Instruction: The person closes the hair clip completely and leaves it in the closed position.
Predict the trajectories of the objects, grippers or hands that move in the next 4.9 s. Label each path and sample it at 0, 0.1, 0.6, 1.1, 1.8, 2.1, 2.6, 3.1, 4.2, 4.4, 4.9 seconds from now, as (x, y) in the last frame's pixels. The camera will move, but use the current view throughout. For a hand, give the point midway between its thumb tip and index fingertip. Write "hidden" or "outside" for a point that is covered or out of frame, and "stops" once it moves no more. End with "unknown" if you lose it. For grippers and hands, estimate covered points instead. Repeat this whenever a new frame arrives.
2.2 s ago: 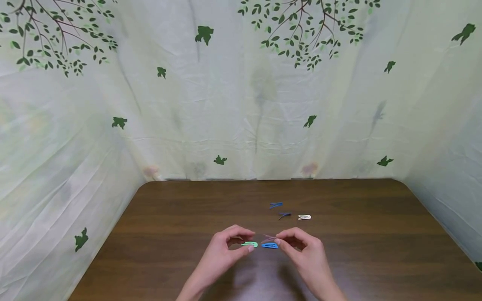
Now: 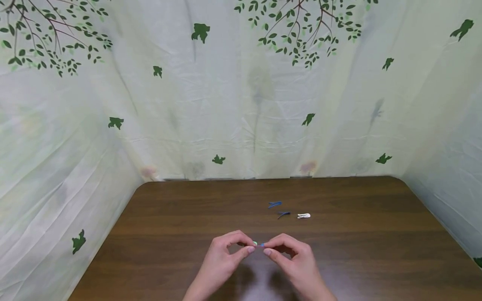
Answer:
pink snap hair clip: (259, 247) (259, 248) (260, 246) (260, 247) (261, 247) (262, 246) (272, 236) (283, 235) (290, 238) (290, 240) (292, 243)
left hand: (249, 248) (249, 249) (249, 246) (247, 243) (246, 243) (249, 244) (260, 236) (271, 235) (278, 239) (278, 241) (278, 244)
right hand: (259, 249) (259, 249) (259, 246) (258, 248) (256, 250) (258, 248) (268, 240) (279, 239) (286, 242) stops

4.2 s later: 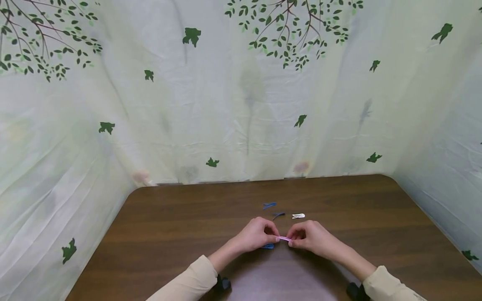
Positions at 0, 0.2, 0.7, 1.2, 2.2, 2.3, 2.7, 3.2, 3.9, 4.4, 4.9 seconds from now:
left hand: (273, 239) (273, 241) (273, 244) (273, 245) (256, 211) (255, 208) (253, 206) (253, 206) (252, 205) (252, 208) (249, 210)
right hand: (281, 242) (283, 243) (283, 244) (284, 245) (271, 212) (270, 208) (266, 202) stops

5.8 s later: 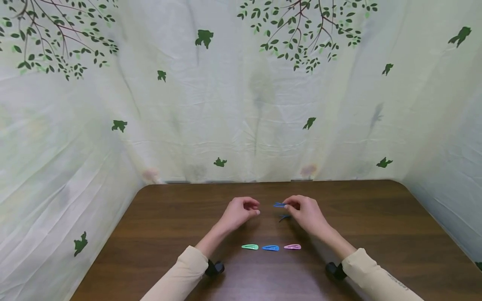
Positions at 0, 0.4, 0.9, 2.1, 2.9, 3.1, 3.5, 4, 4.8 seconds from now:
blue snap hair clip: (279, 205) (279, 209) (276, 216) (278, 241) (271, 251) (270, 250) (268, 252) (265, 251) (263, 254)
left hand: (253, 209) (253, 212) (251, 217) (247, 246) (254, 253) (255, 252) (257, 253) (255, 252) (251, 255)
right hand: (277, 206) (276, 210) (272, 216) (278, 242) (268, 249) (268, 249) (266, 252) (263, 252) (263, 256)

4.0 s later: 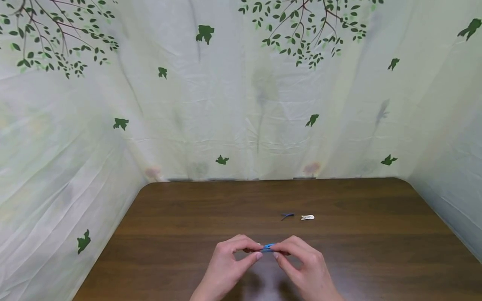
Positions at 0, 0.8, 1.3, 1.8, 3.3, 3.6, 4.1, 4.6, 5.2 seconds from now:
blue snap hair clip: (267, 251) (265, 254) (266, 254) (266, 252) (262, 262) (261, 263) (255, 265) (253, 262) (252, 261)
left hand: (257, 252) (253, 254) (255, 254) (254, 252) (250, 264) (248, 264) (242, 268) (239, 264) (237, 262)
right hand: (265, 251) (264, 255) (265, 251) (265, 251) (259, 267) (259, 269) (254, 270) (252, 266) (250, 264)

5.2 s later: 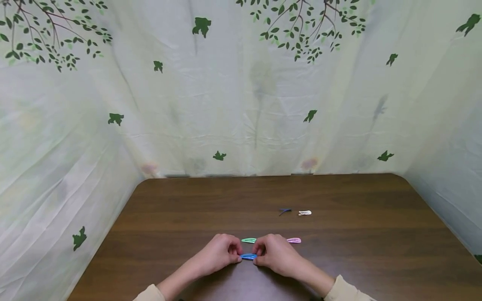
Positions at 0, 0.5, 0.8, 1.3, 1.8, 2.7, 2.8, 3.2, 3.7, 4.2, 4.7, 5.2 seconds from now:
left hand: (234, 258) (233, 257) (234, 258) (239, 251) (248, 231) (259, 215) (260, 214) (263, 212) (265, 211) (265, 212) (264, 212) (259, 208)
right hand: (248, 259) (246, 260) (248, 260) (252, 255) (269, 238) (284, 214) (283, 213) (282, 210) (282, 210) (280, 211) (281, 209) (280, 207)

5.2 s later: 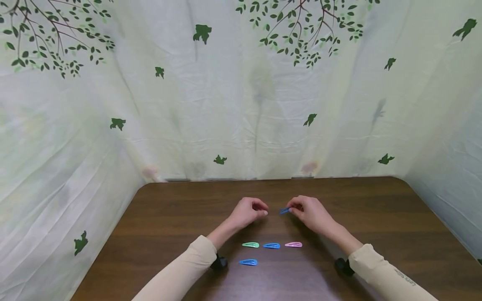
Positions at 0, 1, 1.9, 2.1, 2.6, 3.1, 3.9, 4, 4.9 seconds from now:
darker blue snap hair clip: (285, 211) (279, 209) (279, 221) (279, 225) (280, 233) (278, 238) (272, 243) (273, 243) (267, 249)
left hand: (260, 211) (256, 207) (248, 218) (247, 223) (251, 238) (253, 242) (253, 244) (255, 246) (257, 248)
right hand: (281, 210) (276, 210) (276, 222) (277, 225) (277, 234) (277, 239) (270, 245) (270, 245) (264, 251)

